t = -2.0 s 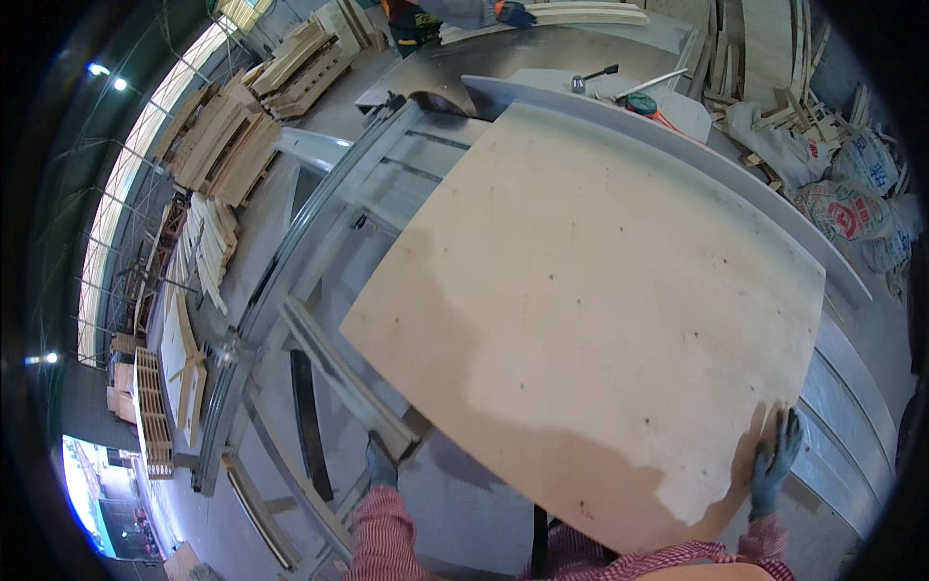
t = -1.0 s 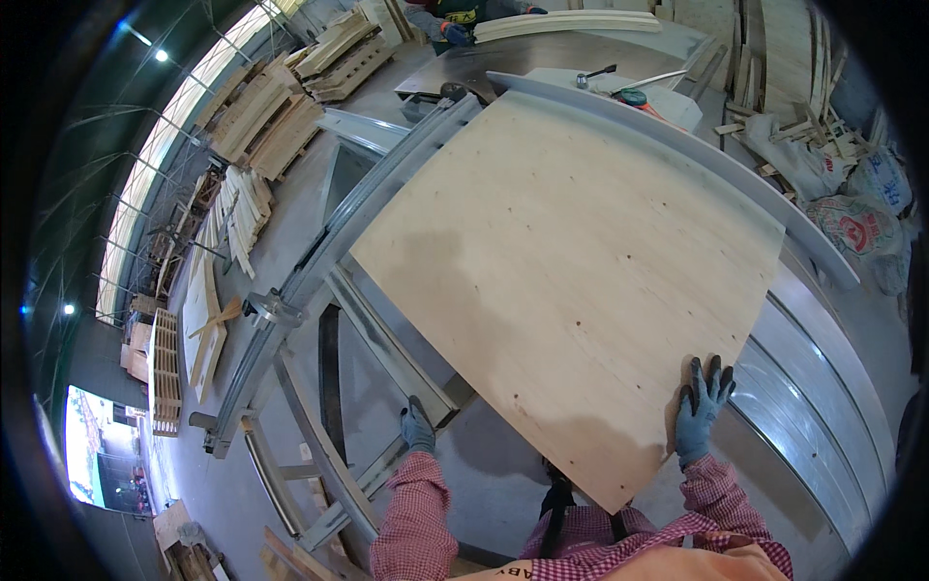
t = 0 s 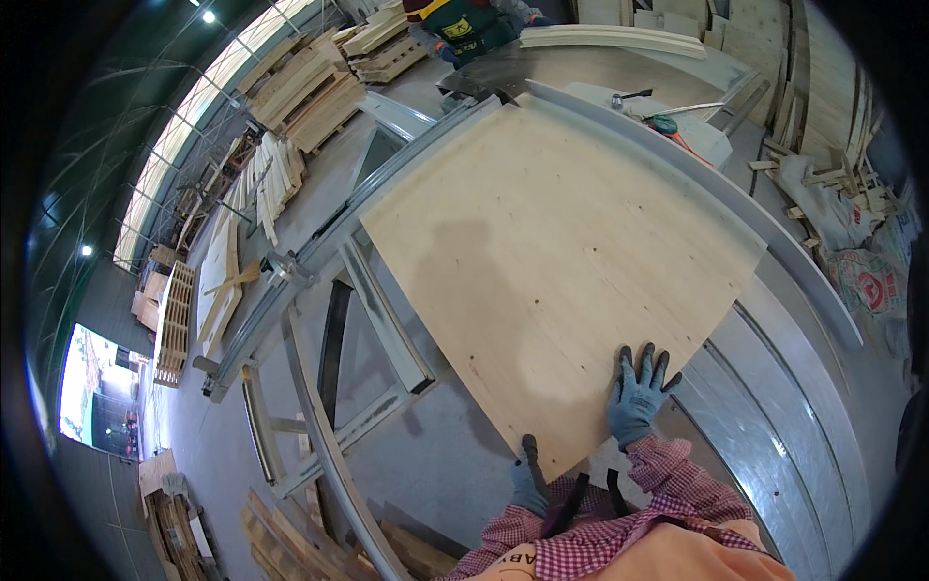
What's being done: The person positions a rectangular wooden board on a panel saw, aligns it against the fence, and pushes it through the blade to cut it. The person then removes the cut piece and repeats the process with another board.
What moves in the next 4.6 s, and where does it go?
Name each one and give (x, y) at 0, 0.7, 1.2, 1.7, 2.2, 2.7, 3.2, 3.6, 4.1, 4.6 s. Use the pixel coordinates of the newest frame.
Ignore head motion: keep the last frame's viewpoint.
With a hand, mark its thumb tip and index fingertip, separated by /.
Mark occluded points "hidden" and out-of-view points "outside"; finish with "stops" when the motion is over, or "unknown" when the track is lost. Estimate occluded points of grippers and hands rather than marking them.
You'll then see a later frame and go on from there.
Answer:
large plywood board: (559, 261) (547, 278) (550, 275) (559, 280) (563, 286) (562, 312) (575, 338) (580, 350) (576, 339) (569, 319)
metal sliding saw carriage: (383, 308) (378, 318) (374, 316) (377, 323) (385, 330) (379, 332) (376, 327) (375, 333) (379, 308) (377, 313)
left hand: (529, 437)/(532, 433) (523, 430)/(530, 431) (532, 426)/(541, 425) (526, 427)/(535, 424) (522, 428)/(533, 425) (528, 445)/(535, 440) (523, 489)/(523, 480) (537, 501)/(542, 486) (550, 496)/(560, 491) (497, 430)/(465, 416)

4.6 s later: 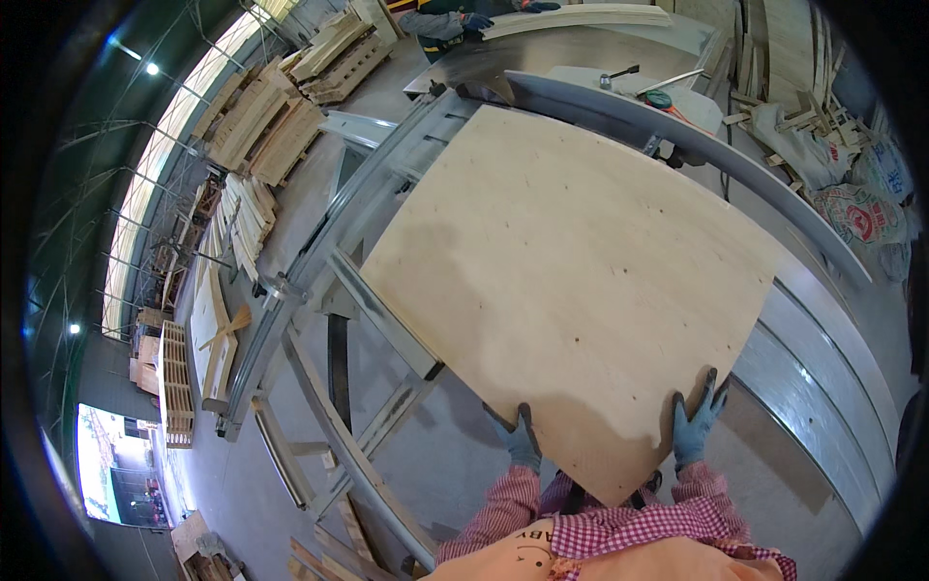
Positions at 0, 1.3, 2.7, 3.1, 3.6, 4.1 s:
large plywood board: (573, 283) (553, 218) (566, 230) (568, 234) (577, 236) (576, 254)
left hand: (523, 409)/(488, 402) (511, 328)/(480, 313) (593, 370)/(582, 362) (590, 367)/(578, 360) (585, 372)/(577, 364) (593, 382)/(584, 375)
right hand: (680, 401)/(716, 374) (673, 304)/(679, 274) (659, 289)/(670, 261) (657, 288)/(669, 259) unknown

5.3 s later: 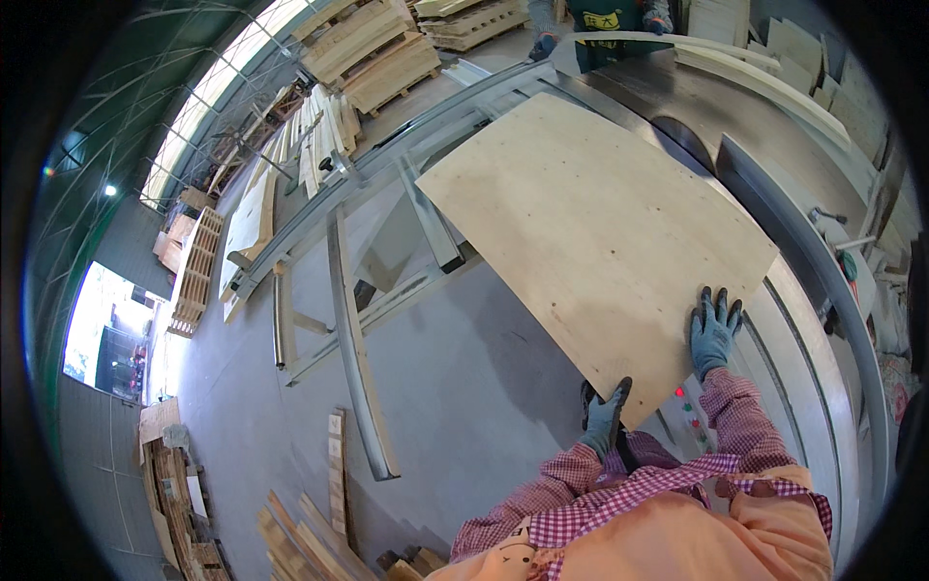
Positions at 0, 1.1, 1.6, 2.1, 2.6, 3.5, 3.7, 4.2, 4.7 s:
large plywood board: (598, 244) (598, 213) (609, 181) (605, 174) (611, 178) (616, 179) (615, 179) (621, 184) (622, 185)
metal sliding saw carriage: (427, 214) (425, 198) (425, 198) (425, 198) (439, 178) (437, 186) (438, 190) (443, 192) (445, 201)
left hand: (624, 382)/(620, 376) (529, 284)/(499, 259) (545, 225)/(523, 200) (542, 213)/(527, 189) (538, 209)/(527, 188) (569, 228)/(529, 218) (624, 300)/(608, 296) (619, 303)/(609, 305) (618, 299)/(609, 297)
right hand: (696, 314)/(707, 291) (703, 341)/(715, 313) (706, 295)/(715, 270) unknown

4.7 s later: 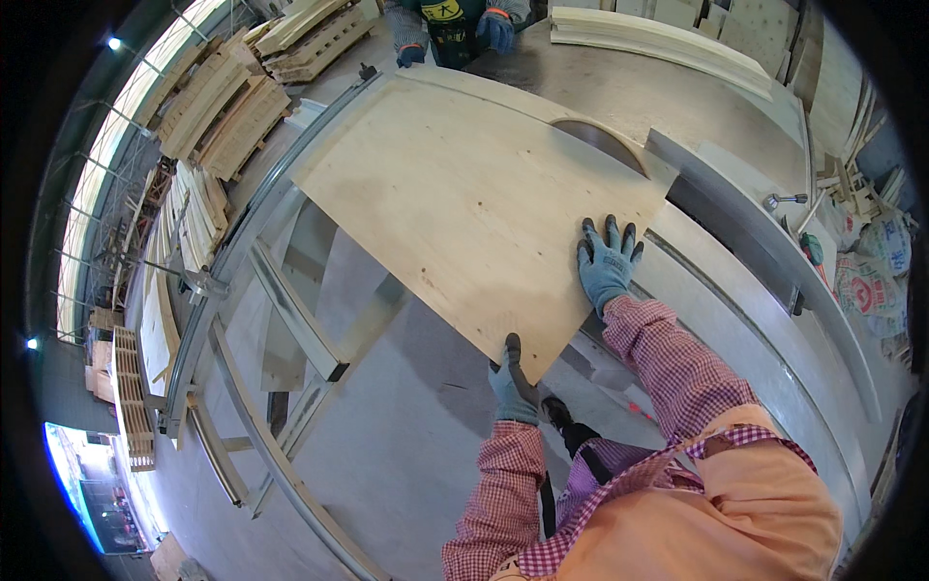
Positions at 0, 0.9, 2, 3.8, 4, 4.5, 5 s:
large plywood board: (479, 206) (519, 277) (664, 377) (744, 376) (727, 365) (711, 335) (645, 283)
metal sliding saw carriage: (293, 309) (289, 345) (421, 496) (620, 574) (539, 547) (546, 531) (454, 470)
left hand: (513, 338)/(504, 332) (569, 408)/(560, 398) (617, 500)/(574, 500) (665, 418)/(644, 411) (653, 410)/(631, 402) (594, 358)/(566, 348) (648, 387)/(610, 380)

